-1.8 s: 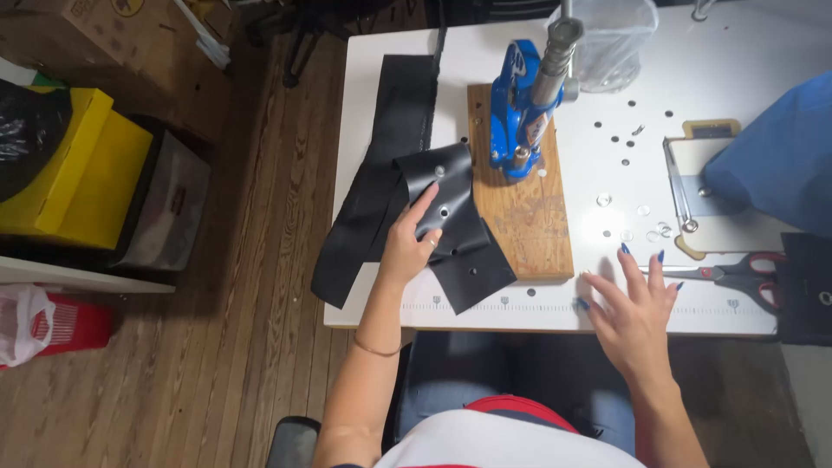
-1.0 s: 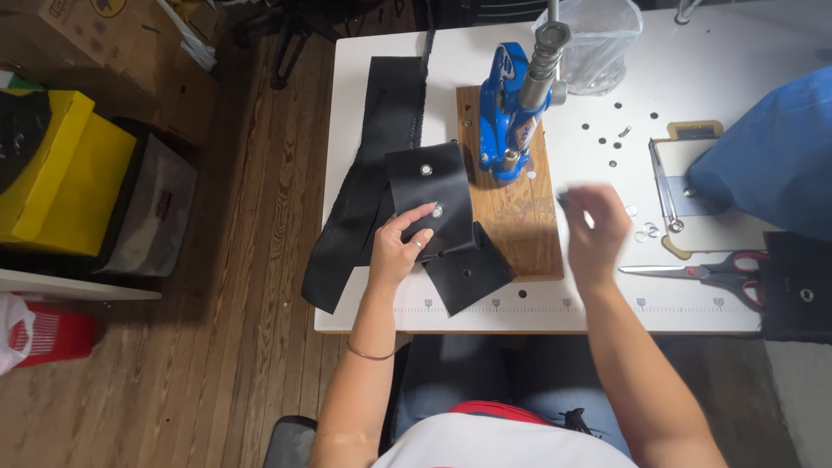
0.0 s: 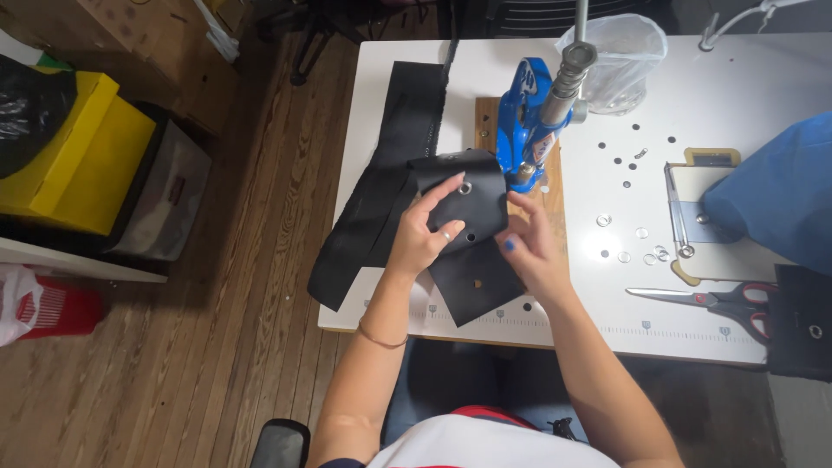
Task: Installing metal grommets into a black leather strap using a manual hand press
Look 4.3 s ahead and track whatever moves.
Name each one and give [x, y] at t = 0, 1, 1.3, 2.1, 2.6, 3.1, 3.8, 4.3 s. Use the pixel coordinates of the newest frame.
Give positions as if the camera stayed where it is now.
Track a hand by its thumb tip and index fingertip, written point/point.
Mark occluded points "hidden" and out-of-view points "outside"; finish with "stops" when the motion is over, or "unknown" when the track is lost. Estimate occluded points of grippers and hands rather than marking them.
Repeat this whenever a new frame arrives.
black leather strap with holes: [465, 224] [486, 210] [505, 184] [518, 186] [521, 187] stops
thin silver washer: [603, 218] [603, 218] [603, 218] [603, 218] [603, 218] [603, 218] [605, 220] [589, 237]
left hand: [465, 223]/[462, 179] [475, 223]/[462, 178] [510, 191]/[497, 139] [513, 192]/[525, 137] [531, 182]/[521, 164] stops
right hand: [500, 238]/[511, 197] [522, 233]/[519, 187] [544, 217]/[551, 167] [547, 179]/[558, 133] [552, 248]/[564, 212] [584, 253]/[607, 230] [582, 248]/[604, 223] [579, 266]/[591, 238]

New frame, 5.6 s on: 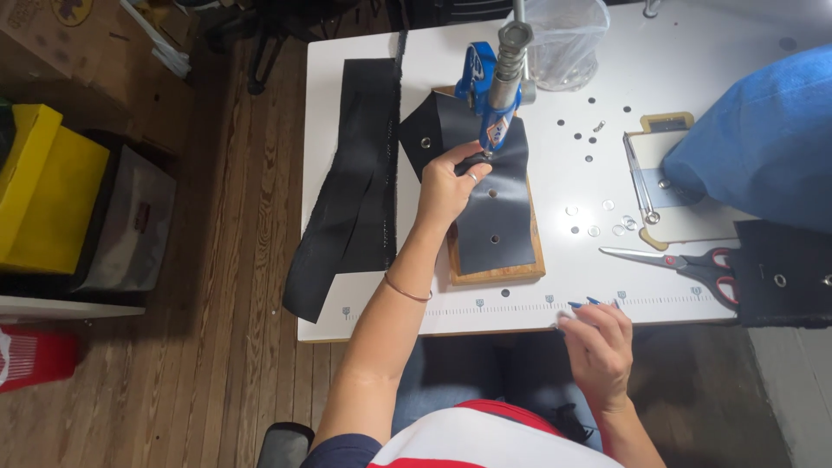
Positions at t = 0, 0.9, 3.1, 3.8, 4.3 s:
metal press lever with blue grip: [519, 9] [519, 9] outside [632, 34] [619, 48]
thin silver washer: [562, 316] [488, 151] hidden hidden hidden
right hand: [567, 321]/[562, 320] [491, 150]/[490, 144] outside [659, 61]/[681, 44] [687, 106]/[679, 94]

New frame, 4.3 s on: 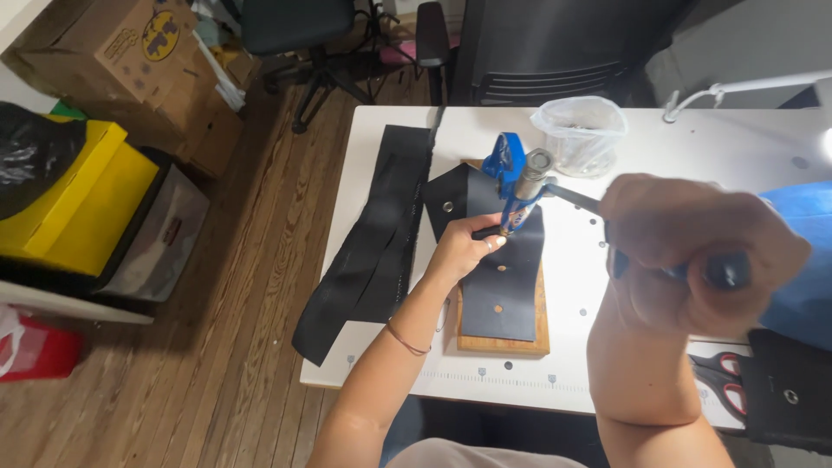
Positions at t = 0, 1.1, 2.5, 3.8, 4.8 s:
black leather strap with holes: [502, 247] [499, 248] [452, 290] [499, 353] [486, 305]
metal press lever with blue grip: [611, 213] [554, 69] [536, 124] stops
silver metal grommet: hidden [501, 231] [456, 302] [499, 351] [466, 287]
left hand: [502, 239]/[505, 219] [499, 240]/[498, 217] [403, 247]/[397, 214] [478, 358]/[477, 334] [448, 298]/[441, 252]
right hand: [672, 252]/[665, 242] [567, 110]/[571, 49] [519, 363]/[506, 327] [541, 393]/[489, 385] [529, 367]/[532, 348]

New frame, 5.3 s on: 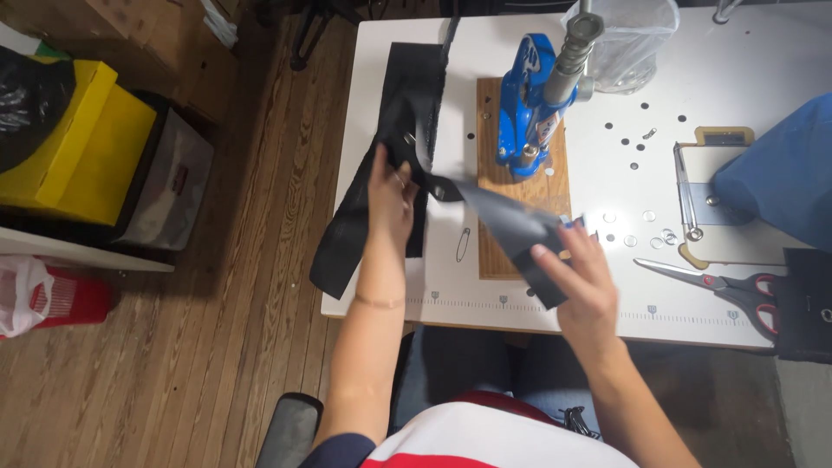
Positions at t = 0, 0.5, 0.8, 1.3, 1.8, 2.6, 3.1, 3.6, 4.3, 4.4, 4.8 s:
black leather strap with holes: [465, 198] [474, 213] [495, 188] [470, 204] [474, 207] [467, 206] [460, 202] [490, 158] [501, 137] stops
silver metal grommet: [439, 191] [450, 189] [457, 187] [468, 185] [472, 190] [466, 193] [458, 185] [475, 114] hidden hidden hidden
silver metal grommet: [694, 234] [694, 234] [694, 234] [694, 234] [704, 261] [569, 156] [529, 154] [527, 153] [525, 152] [525, 152] hidden
left hand: [408, 166]/[379, 147] [492, 250]/[476, 204] [491, 216]/[499, 162] [463, 243]/[458, 184] [466, 245]/[470, 202] [465, 250]/[463, 199] [468, 241]/[458, 191] [489, 182]/[470, 126] [520, 166]/[523, 124] [519, 161]/[522, 130] [531, 161]/[523, 144]
right hand: [572, 263]/[536, 249] [537, 294]/[496, 265] [525, 288]/[509, 259] [627, 250]/[626, 230] [713, 277]/[708, 253] [568, 162]/[574, 148] [522, 157]/[525, 142] [567, 189]/[568, 179] [542, 197]/[546, 170] [545, 193]/[551, 160] [546, 189]/[550, 159]

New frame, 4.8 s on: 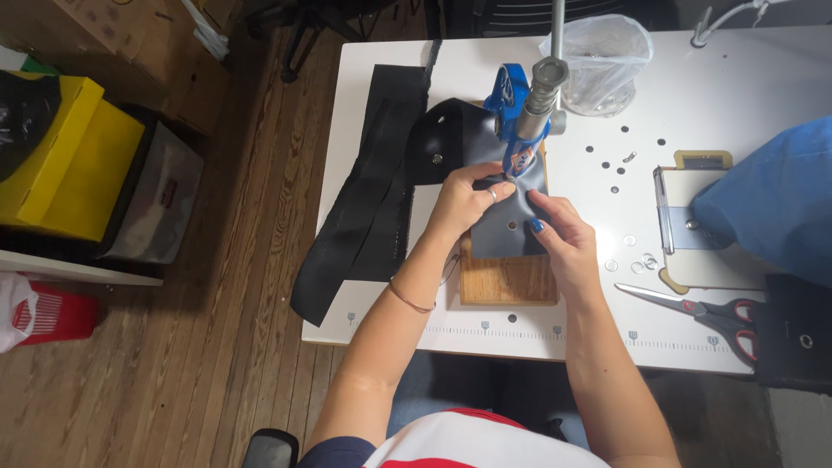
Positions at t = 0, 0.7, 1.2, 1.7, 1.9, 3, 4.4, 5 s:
thin silver washer: [594, 241] [594, 241] [579, 251] [559, 353] [557, 318] [516, 182] [492, 278] [488, 276]
right hand: [529, 218]/[533, 188] [607, 305]/[623, 285] [570, 281]/[583, 256] [567, 360]/[561, 361] [565, 321]/[558, 318] [513, 180]/[515, 175] [520, 309]/[533, 266] [486, 309]/[486, 275]

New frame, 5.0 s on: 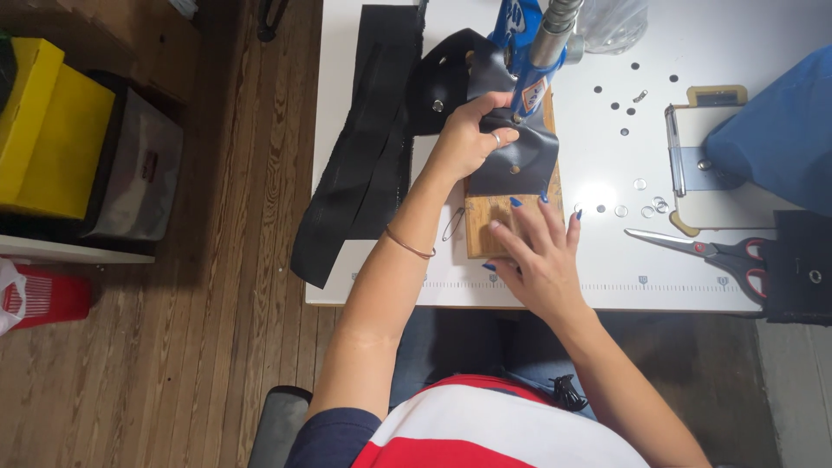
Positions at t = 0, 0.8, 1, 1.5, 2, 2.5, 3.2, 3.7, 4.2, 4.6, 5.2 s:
metal press lever with blue grip: outside outside outside outside outside outside outside outside outside outside [683, 40]
thin silver washer: [494, 225] [525, 117] [514, 120] [509, 118] [509, 115] [512, 119] [515, 116] hidden hidden hidden hidden
left hand: [521, 133]/[518, 101] [519, 135]/[515, 100] [518, 134]/[514, 101] [503, 113]/[511, 93] [504, 114]/[514, 92] [506, 113]/[518, 92] [509, 119]/[515, 105] [500, 124]/[515, 112] stops
right hand: [492, 260]/[492, 224] [526, 117]/[528, 112] [513, 120]/[516, 115] [509, 132]/[514, 114] [513, 122]/[520, 109] [523, 130]/[535, 103] [523, 124]/[547, 85] outside unknown

